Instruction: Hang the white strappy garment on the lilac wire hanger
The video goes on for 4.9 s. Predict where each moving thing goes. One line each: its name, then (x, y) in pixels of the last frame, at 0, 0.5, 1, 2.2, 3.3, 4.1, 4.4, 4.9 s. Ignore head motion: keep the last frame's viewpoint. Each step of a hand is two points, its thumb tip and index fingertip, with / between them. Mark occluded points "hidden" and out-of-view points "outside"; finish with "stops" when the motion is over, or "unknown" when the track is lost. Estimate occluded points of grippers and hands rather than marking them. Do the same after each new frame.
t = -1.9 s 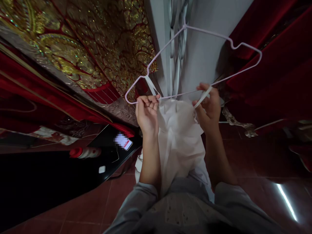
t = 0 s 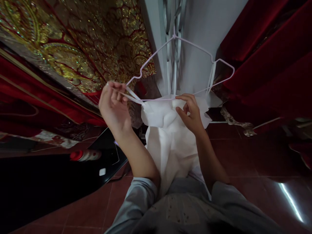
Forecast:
lilac wire hanger: (175, 68) (171, 70) (172, 69) (185, 68) (181, 70) (176, 68) stops
left hand: (105, 88)/(113, 88) (154, 97)/(150, 99) (155, 98)/(151, 100) (141, 104)/(135, 100) (148, 98)/(138, 94) (136, 91)/(143, 98) (136, 90)/(144, 98) (152, 95)/(145, 96)
right hand: (176, 107)/(174, 99) (180, 109)/(180, 98) (194, 104)/(197, 100) (183, 97)/(185, 99) (176, 106)/(178, 102) (248, 71)/(242, 71) (210, 67)/(215, 66) (176, 105)/(174, 96)

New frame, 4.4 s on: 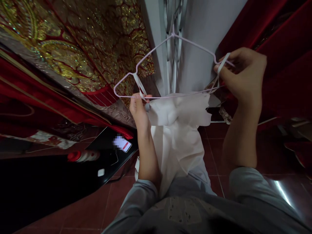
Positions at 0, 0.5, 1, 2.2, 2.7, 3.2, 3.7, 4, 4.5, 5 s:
lilac wire hanger: (175, 67) (175, 68) (177, 69) (171, 68) (169, 68) (183, 66) (186, 67) (183, 68) (178, 66) (175, 65)
left hand: (136, 89)/(144, 98) (153, 95)/(145, 96) (149, 103)/(147, 103) (151, 95)/(150, 99) (149, 94)/(148, 100) (143, 103)/(144, 97) (147, 83)/(141, 85) (136, 85)/(126, 81) (139, 94)/(143, 99) (135, 92)/(139, 99)
right hand: (211, 67)/(216, 66) (177, 104)/(175, 96) (179, 105)/(176, 98) (190, 101)/(190, 101) (229, 71)/(254, 52) (190, 95)/(189, 85) (188, 101)/(190, 86) (184, 104)/(188, 88) (230, 80)/(241, 70) (222, 82)/(237, 62)

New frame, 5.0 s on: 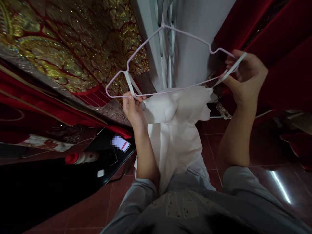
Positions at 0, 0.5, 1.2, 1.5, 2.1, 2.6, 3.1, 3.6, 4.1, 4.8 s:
lilac wire hanger: (169, 61) (167, 63) (171, 63) (167, 64) (163, 63) (163, 64) (170, 63) (179, 62) (179, 63) (171, 62)
white strappy garment: (175, 133) (172, 135) (170, 134) (170, 137) (171, 138) (171, 136) (173, 139) (169, 139) (171, 139) (172, 134)
left hand: (129, 91)/(134, 98) (133, 94)/(139, 98) (66, 92)/(94, 80) (134, 94)/(139, 95) (133, 88)/(137, 97) (133, 87)/(136, 98) (144, 91)/(146, 99) (126, 99)/(120, 95) (130, 85)/(132, 93) (124, 94)/(135, 102)
right hand: (217, 77)/(231, 56) (215, 61)/(222, 57) (173, 108)/(173, 93) (168, 111)/(167, 93) (191, 95)/(189, 96) (202, 78)/(216, 46) (185, 91)/(184, 92) (193, 89)/(187, 93) (188, 93)/(184, 96) unknown

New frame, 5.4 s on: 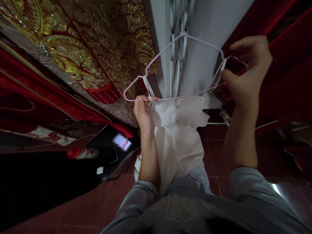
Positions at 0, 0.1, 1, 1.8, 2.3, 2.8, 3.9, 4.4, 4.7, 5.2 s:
lilac wire hanger: (184, 68) (183, 67) (182, 68) (180, 67) (176, 67) (180, 67) (188, 68) (180, 65) (180, 67) (183, 67)
left hand: (136, 91)/(145, 102) (137, 92)/(145, 102) (145, 92)/(149, 97) (149, 92)/(155, 97) (144, 89)/(148, 95) (149, 92)/(151, 96) (136, 85)/(137, 90) (130, 86)/(136, 98) (131, 87)/(138, 98) (145, 96)/(150, 100)
right hand: (219, 72)/(227, 55) (208, 83)/(209, 71) (175, 109)/(176, 99) (202, 104)/(205, 96) (202, 94)/(201, 94) unknown

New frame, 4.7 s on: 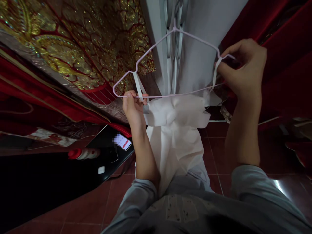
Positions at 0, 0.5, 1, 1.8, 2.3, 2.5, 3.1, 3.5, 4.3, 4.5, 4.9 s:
lilac wire hanger: (176, 64) (180, 64) (177, 65) (169, 64) (176, 63) (175, 64) (185, 64) (181, 62) (181, 62) (183, 63) (180, 64)
left hand: (127, 87)/(134, 97) (142, 96)/(147, 99) (107, 94)/(111, 86) (145, 90)/(147, 97) (154, 95)/(155, 96) (145, 101)/(146, 95) (140, 76)/(138, 80) (139, 91)/(146, 95) (147, 96)/(154, 99) (145, 95)/(151, 98) (119, 97)/(122, 91)
right hand: (214, 64)/(218, 62) (176, 103)/(175, 95) (175, 102)/(174, 96) (200, 91)/(196, 89) (222, 91)/(221, 82) (189, 96)/(187, 89) (191, 98)/(192, 86) (209, 93)/(227, 71) (181, 106)/(184, 89) (178, 107)/(184, 92) (174, 107)/(180, 94)

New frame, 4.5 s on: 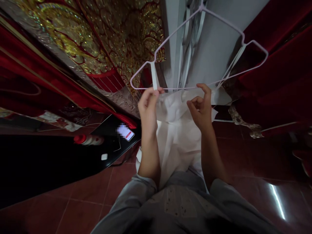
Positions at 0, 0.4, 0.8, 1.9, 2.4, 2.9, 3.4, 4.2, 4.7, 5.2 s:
lilac wire hanger: (201, 52) (196, 53) (194, 52) (194, 49) (197, 51) (195, 51) (206, 50) (195, 51) (190, 53) (195, 54)
left hand: (155, 85)/(161, 90) (127, 85)/(130, 79) (157, 79)/(165, 91) (158, 81)/(163, 91) (156, 82)/(161, 88) (152, 89)/(152, 83) (135, 75)/(131, 69) (139, 73)/(147, 80) (138, 70)/(144, 81) (148, 82)/(156, 91)
right hand: (187, 102)/(196, 87) (183, 102)/(191, 88) (220, 92)/(221, 88) (279, 53)/(294, 40) (269, 80)/(295, 58) (201, 91)/(204, 75) (212, 90)/(217, 70) (201, 96)/(207, 83) (234, 56)/(249, 49) (186, 103)/(189, 90)

